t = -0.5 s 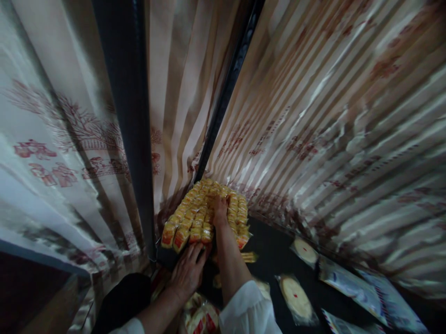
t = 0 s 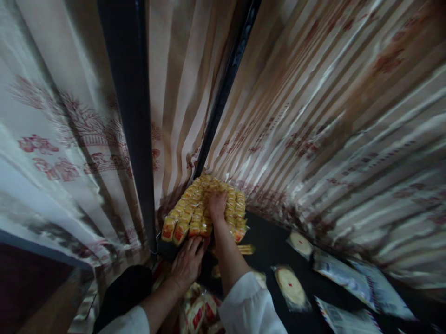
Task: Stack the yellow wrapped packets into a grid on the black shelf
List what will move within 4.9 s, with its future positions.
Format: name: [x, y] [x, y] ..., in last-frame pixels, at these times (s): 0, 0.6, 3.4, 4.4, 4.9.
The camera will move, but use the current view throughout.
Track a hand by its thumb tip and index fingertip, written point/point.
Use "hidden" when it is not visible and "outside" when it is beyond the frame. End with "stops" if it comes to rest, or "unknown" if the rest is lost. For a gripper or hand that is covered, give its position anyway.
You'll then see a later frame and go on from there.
left hand: [193, 255]/[208, 239] [195, 255]/[209, 239] [201, 258]/[212, 250] [203, 255]/[213, 244] [201, 255]/[208, 239]

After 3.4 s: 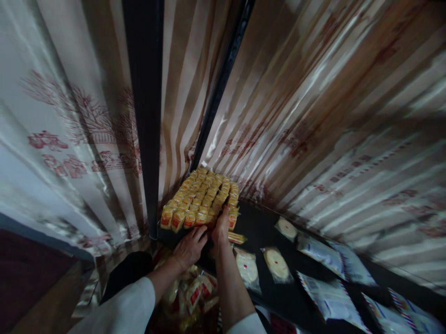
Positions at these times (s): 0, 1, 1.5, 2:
left hand: [198, 243]/[208, 235] [200, 239]/[209, 229] [198, 239]/[205, 225] [199, 239]/[211, 228]
right hand: [227, 208]/[221, 201] [226, 199]/[218, 193] [226, 198]/[217, 195] [230, 197]/[220, 191]

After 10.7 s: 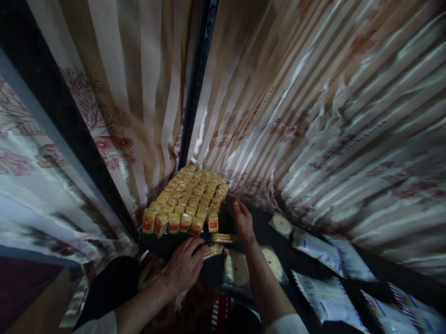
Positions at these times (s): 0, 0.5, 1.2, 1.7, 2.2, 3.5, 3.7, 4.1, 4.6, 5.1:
yellow wrapped packet: [222, 238] [223, 240] [245, 241] stops
yellow wrapped packet: [213, 250] [211, 268] [223, 261] stops
left hand: [201, 258]/[210, 249] [210, 283]/[210, 259] [211, 250]/[216, 238] [214, 251]/[215, 230] [213, 243]/[213, 224] [218, 235]/[215, 222] [217, 235]/[214, 221] [218, 234]/[215, 220] [219, 234]/[216, 221] [218, 236]/[218, 223]
right hand: [234, 206]/[234, 202] [231, 247]/[228, 232] [215, 230]/[216, 216] [222, 218]/[220, 209] [220, 213]/[215, 204] unknown

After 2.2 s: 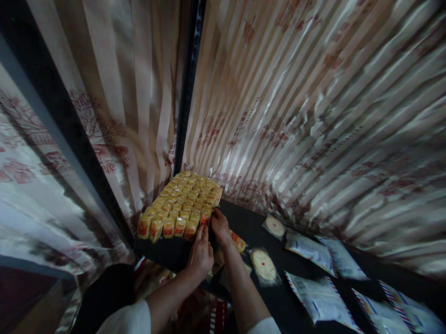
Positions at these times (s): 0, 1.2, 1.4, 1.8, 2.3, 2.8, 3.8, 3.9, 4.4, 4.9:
yellow wrapped packet: [217, 262] [217, 262] [217, 262] [217, 262] [217, 262] [217, 262] [206, 264] [208, 260] [209, 242] [214, 248]
left hand: [207, 246]/[207, 227] [211, 238]/[209, 225] [211, 238]/[209, 225] [211, 237]/[209, 223] [212, 237]/[210, 225] [212, 239]/[212, 227] [204, 260]/[206, 255] [205, 253]/[207, 245] [206, 252]/[203, 231] [208, 252]/[206, 251]

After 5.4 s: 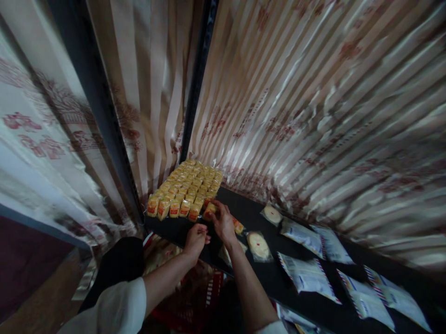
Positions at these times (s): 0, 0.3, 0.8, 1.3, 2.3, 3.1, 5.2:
yellow wrapped packet: [238, 226] [238, 226] [238, 226] [230, 219] [209, 226] [206, 211] [204, 213]
left hand: [206, 232]/[207, 229] [206, 231]/[209, 228] [206, 230]/[209, 213] [209, 230]/[211, 222] [205, 230]/[205, 231] [202, 230]/[205, 221] unknown
right hand: [213, 213]/[213, 202] [212, 210]/[216, 199] [211, 212]/[213, 208] [231, 220]/[233, 214] [216, 231]/[223, 218] [209, 219]/[215, 207] [179, 289]/[177, 287]

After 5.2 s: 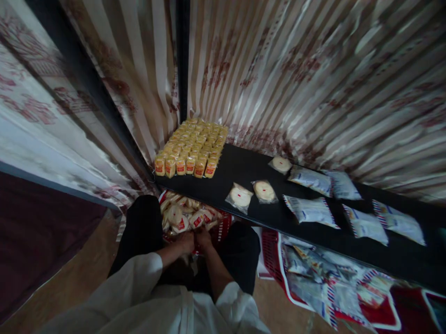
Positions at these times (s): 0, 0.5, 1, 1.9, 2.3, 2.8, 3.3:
yellow wrapped packet: hidden hidden hidden [203, 206] [210, 194] [212, 176] [212, 172]

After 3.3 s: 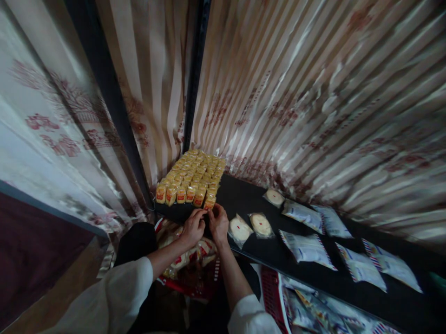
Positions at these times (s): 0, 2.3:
left hand: [201, 223]/[209, 213] [191, 283]/[199, 272]
right hand: [211, 209]/[213, 205] [199, 273]/[196, 271]

